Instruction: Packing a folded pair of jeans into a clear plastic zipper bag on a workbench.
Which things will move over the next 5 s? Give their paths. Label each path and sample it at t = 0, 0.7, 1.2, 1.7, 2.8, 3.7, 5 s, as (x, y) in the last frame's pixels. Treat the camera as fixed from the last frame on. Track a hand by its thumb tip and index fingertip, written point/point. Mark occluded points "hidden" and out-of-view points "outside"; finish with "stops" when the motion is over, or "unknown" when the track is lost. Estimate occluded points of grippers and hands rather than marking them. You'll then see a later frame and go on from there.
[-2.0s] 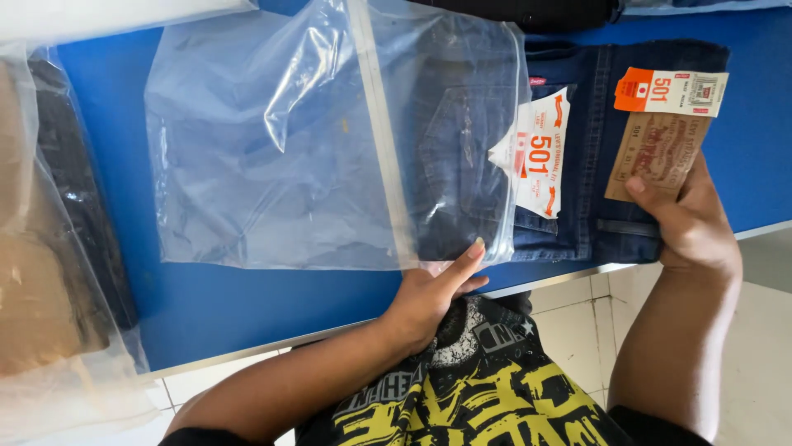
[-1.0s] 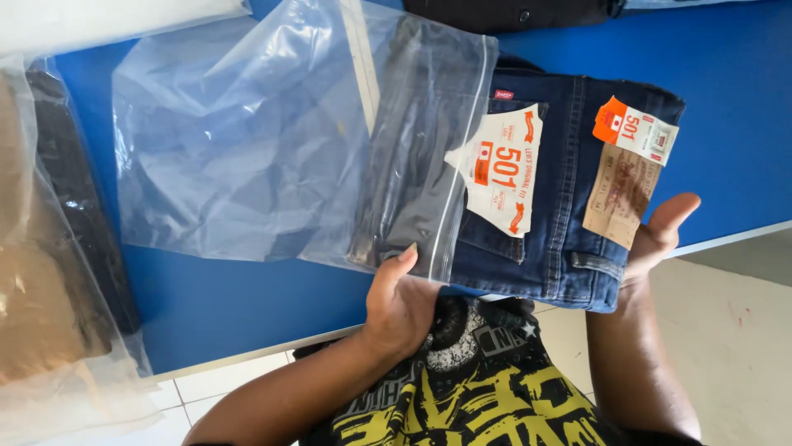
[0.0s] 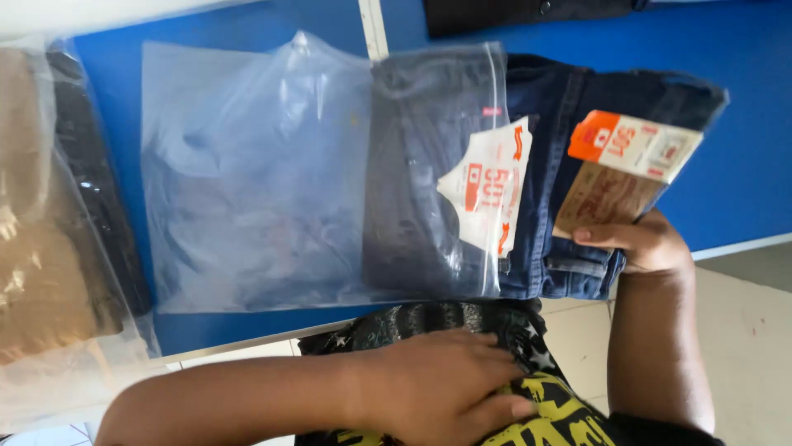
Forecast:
folded dark blue jeans: (526, 180) (493, 204) (470, 154) (453, 147) (427, 146) (414, 145) (413, 145)
clear plastic zipper bag: (324, 176) (356, 193) (355, 118) (337, 110) (335, 127) stops
left hand: (522, 412)/(501, 382) (518, 182)/(486, 99) (542, 273)/(464, 246) (453, 287)/(420, 275) (449, 250)/(443, 217) (422, 235)/(449, 222) (458, 267)/(453, 238)
right hand: (595, 240)/(588, 204) (572, 256)/(564, 213) (537, 215)/(528, 189) (550, 175)/(511, 173) (501, 192)/(493, 180) (511, 134)/(525, 140) (528, 134)/(576, 92)

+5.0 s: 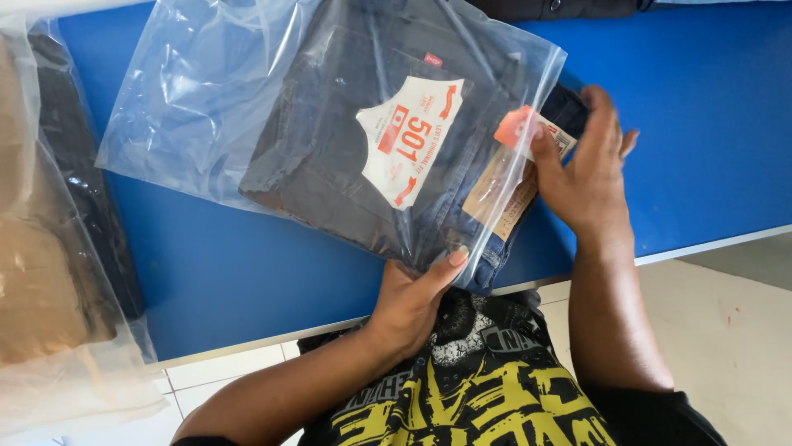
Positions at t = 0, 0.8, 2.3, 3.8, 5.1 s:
folded dark blue jeans: (415, 142) (453, 169) (476, 150) (449, 166) (436, 168)
clear plastic zipper bag: (334, 126) (379, 150) (469, 140) (456, 160) (451, 162)
left hand: (460, 267)/(454, 237) (480, 298)/(488, 273) (308, 55)/(306, 35) (291, 60)/(309, 24) (311, 72)/(273, 11)
right hand: (531, 132)/(580, 90) (592, 196)/(553, 190) (595, 151)/(603, 137) (551, 158)/(550, 132) (542, 138)/(540, 126)

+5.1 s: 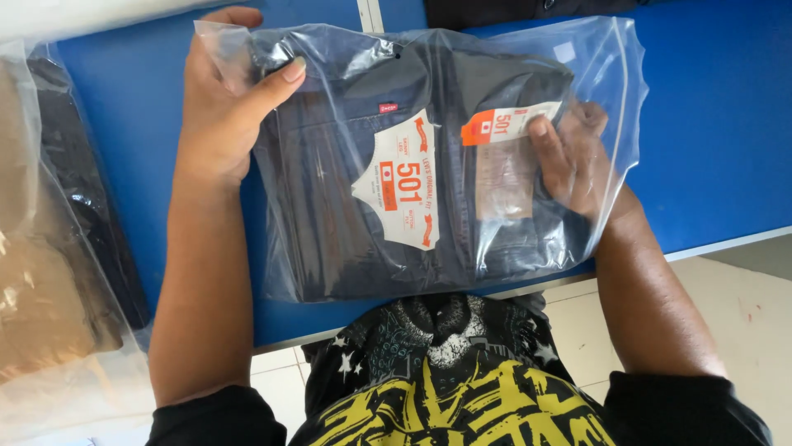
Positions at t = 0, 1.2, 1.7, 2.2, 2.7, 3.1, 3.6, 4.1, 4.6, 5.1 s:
folded dark blue jeans: (421, 167) (412, 169) (419, 167) (420, 168) (427, 169) (428, 179) (435, 149) (456, 139) (442, 140) (437, 148)
clear plastic zipper bag: (436, 161) (431, 165) (438, 163) (438, 164) (444, 166) (453, 176) (460, 148) (475, 141) (463, 142) (460, 151)
left hand: (295, 79)/(255, 23) (277, 60)/(254, 53) (291, 103)/(255, 49) (295, 118)/(245, 38) (257, 67)/(285, 71) (265, 66)/(293, 80) (251, 67)/(295, 81) (334, 156)/(340, 119) (342, 160)/(334, 105) (338, 158)/(327, 101)
right hand: (528, 134)/(520, 121) (521, 122)/(520, 117) (556, 91)/(544, 87) (540, 65)/(535, 58) (537, 78)/(544, 49) (537, 99)/(559, 106) (585, 110)/(563, 115) (594, 92)/(559, 117) (546, 148)/(539, 137) (560, 201)/(536, 168)

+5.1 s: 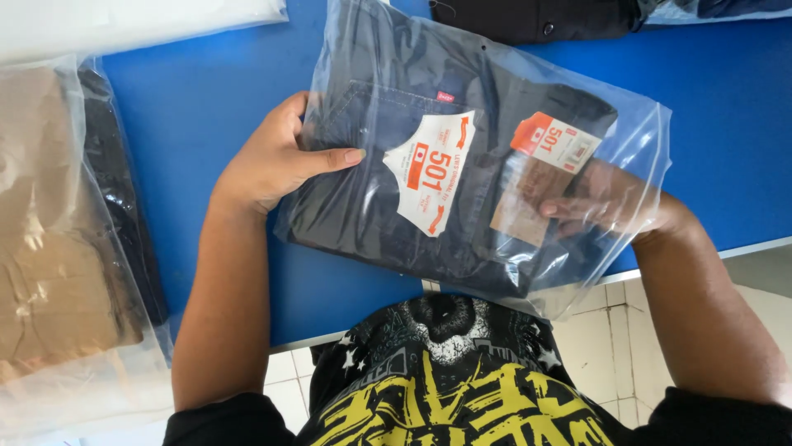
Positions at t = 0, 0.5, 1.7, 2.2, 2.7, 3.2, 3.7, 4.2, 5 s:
folded dark blue jeans: (448, 155) (431, 155) (431, 152) (434, 144) (455, 138) (454, 138) (455, 136) (472, 156) (480, 168)
clear plastic zipper bag: (470, 159) (459, 160) (459, 152) (455, 144) (481, 135) (487, 136) (479, 135) (502, 154) (502, 163)
left hand: (352, 161)/(342, 107) (333, 143)/(309, 88) (418, 189)/(401, 125) (390, 86)/(372, 34) (399, 190)/(381, 133) (407, 196)/(389, 143) (372, 126)/(323, 78) (391, 83)/(373, 56) (350, 57)/(384, 77)
right hand: (569, 211)/(546, 178) (521, 208)/(539, 211) (677, 86)/(596, 88) (601, 104)/(595, 108) (635, 79)/(655, 54) (438, 228)/(460, 155) (525, 180)/(558, 144) (475, 69)/(484, 17) (379, 48)/(389, 31)

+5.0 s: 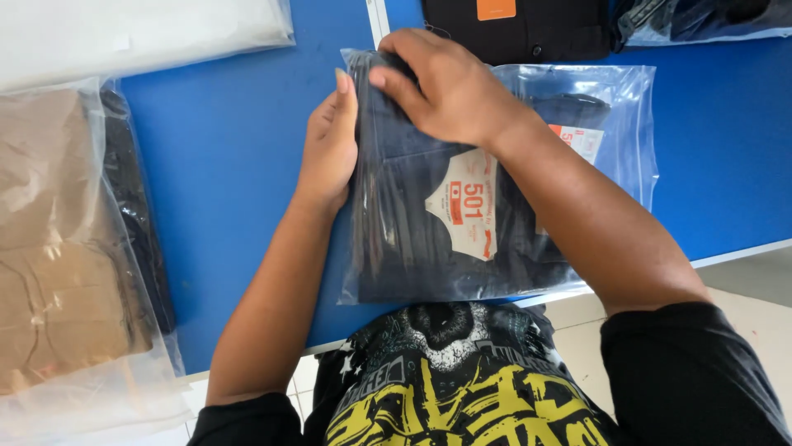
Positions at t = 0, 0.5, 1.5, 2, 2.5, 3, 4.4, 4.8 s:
left hand: (350, 85)/(382, 102) (379, 120)/(379, 99) (385, 121)/(363, 130) (374, 115)/(364, 75) (359, 91)/(369, 107) (361, 94)/(345, 64) (384, 118)/(346, 74) (393, 120)/(357, 89)
right hand: (377, 77)/(386, 60) (367, 55)/(381, 52) (393, 72)/(390, 67) (396, 77)/(391, 78) (377, 92)/(375, 93) (387, 133)/(369, 105) (465, 130)/(464, 76) (442, 129)/(428, 57)

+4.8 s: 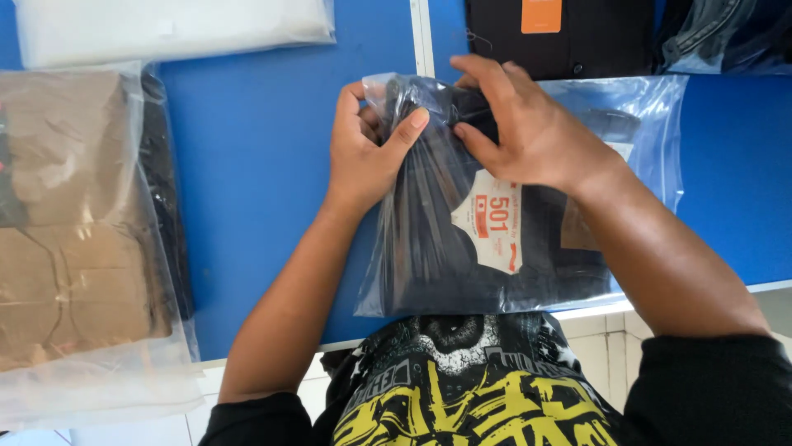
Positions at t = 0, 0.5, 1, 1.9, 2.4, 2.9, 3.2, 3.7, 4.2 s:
folded dark blue jeans: (501, 204) (504, 199) (502, 199) (491, 191) (492, 192) (480, 194) (472, 192) (468, 191) (478, 176)
clear plastic zipper bag: (522, 196) (521, 193) (517, 194) (507, 189) (501, 187) (493, 192) (486, 190) (481, 189) (495, 177)
left hand: (420, 123)/(387, 91) (412, 133)/(413, 105) (415, 136)/(414, 113) (384, 96)/(395, 94) (366, 86)/(386, 80) (363, 90)/(391, 89) (363, 106)/(381, 95) (378, 120)/(368, 97) (355, 118)/(370, 92)
right hand: (467, 135)/(461, 63) (469, 98)/(464, 88) (448, 110)/(449, 107) (645, 165)/(651, 175) (666, 194)/(638, 175) (605, 190)/(592, 160) (589, 199)/(565, 176) (575, 196)/(563, 167) (599, 224)/(586, 164)

